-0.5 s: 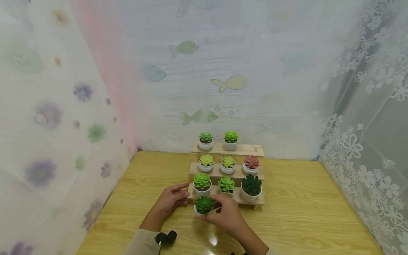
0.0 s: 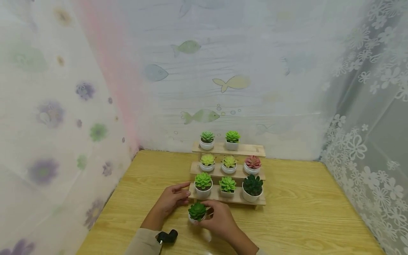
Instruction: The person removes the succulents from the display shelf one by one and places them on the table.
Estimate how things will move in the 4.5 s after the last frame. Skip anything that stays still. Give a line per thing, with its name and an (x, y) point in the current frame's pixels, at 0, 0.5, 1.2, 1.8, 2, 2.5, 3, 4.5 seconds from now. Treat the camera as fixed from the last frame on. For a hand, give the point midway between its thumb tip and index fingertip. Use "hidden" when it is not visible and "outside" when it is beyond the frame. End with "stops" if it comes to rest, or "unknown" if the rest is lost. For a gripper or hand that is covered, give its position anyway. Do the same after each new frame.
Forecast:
right hand: (195, 214) (192, 215) (189, 216) (189, 216) (189, 216) (189, 216) (189, 216) (204, 193)

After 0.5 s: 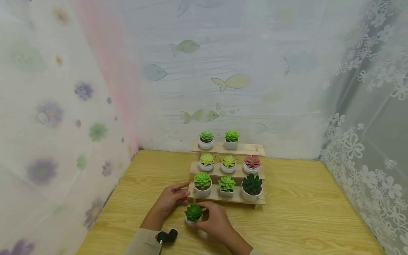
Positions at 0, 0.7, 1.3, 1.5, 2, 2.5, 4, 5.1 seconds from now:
right hand: (191, 215) (189, 216) (188, 216) (188, 216) (189, 216) (188, 216) (204, 192) (222, 154)

